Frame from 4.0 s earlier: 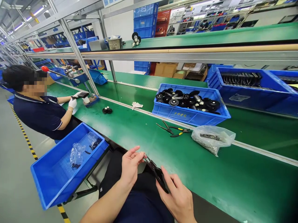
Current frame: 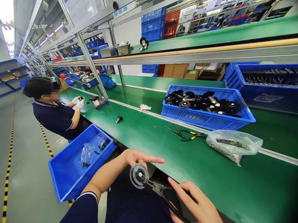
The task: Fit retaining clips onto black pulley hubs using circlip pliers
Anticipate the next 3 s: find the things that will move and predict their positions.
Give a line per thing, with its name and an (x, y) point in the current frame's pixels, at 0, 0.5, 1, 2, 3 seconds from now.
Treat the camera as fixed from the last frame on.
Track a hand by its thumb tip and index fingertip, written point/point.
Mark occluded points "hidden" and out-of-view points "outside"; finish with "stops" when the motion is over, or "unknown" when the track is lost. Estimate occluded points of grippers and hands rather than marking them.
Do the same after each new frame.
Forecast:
black pulley hub: (139, 176) (139, 176) (141, 177) (153, 174) (157, 174)
small retaining clip: (142, 178) (141, 177) (142, 179) (144, 172) (146, 173)
left hand: (131, 169)/(159, 163) (132, 168)/(157, 163) (133, 171)/(157, 165) (138, 167)/(151, 152) (142, 167)/(155, 152)
right hand: (175, 199)/(168, 179) (179, 195)/(168, 177) (186, 194)/(165, 176) (179, 198)/(169, 176) (180, 198)/(173, 177)

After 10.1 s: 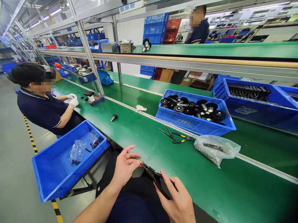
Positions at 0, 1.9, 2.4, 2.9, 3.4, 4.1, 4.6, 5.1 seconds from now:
black circlip pliers: (156, 178) (163, 182) (163, 184) (162, 187) (161, 190) (161, 191) (162, 192) (163, 187)
black pulley hub: (114, 117) (114, 117) (116, 118) (136, 154) (138, 178) (140, 175) (140, 177) (144, 171)
small retaining clip: (142, 163) (150, 166) (148, 169) (146, 172) (143, 176) (142, 177) (143, 179) (145, 173)
left hand: (142, 160)/(134, 147) (124, 131)/(120, 122) (119, 118)/(115, 114) (133, 156)/(129, 138) (134, 177)/(143, 152) (134, 174)/(142, 151) (131, 169)/(145, 157) (135, 165)/(143, 155)
right hand: (159, 183)/(161, 171) (168, 189)/(170, 173) unknown

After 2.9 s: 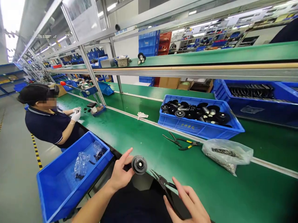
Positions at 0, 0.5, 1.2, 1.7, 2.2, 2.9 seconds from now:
black circlip pliers: (170, 202) (168, 206) (169, 207) (171, 208) (171, 202) (167, 200)
black pulley hub: (139, 165) (143, 193) (147, 190) (149, 192) (155, 186) (154, 183)
small retaining clip: (151, 185) (148, 190) (147, 191) (148, 193) (150, 186) (148, 181)
left hand: (137, 167)/(131, 149) (138, 191)/(146, 163) (139, 188)/(145, 161) (136, 183)/(148, 168) (139, 177)/(145, 166) (139, 176)/(145, 171)

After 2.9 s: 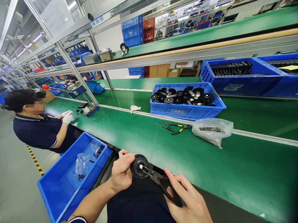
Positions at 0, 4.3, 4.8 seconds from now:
black circlip pliers: (159, 180) (225, 175) (225, 175)
blue tray with plastic bags: (74, 175) hidden (126, 116)
right hand: (170, 187)/(164, 169) (172, 155)/(169, 147) (183, 166)/(182, 156)

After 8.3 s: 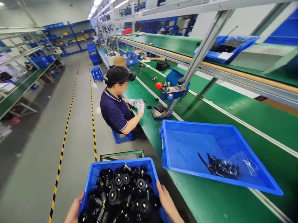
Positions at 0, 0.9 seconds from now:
blue bin of black pulleys: (123, 195) (125, 175)
left hand: (88, 194)/(94, 194) (94, 175)/(86, 176)
right hand: (157, 180)/(155, 185) (146, 163)/(148, 163)

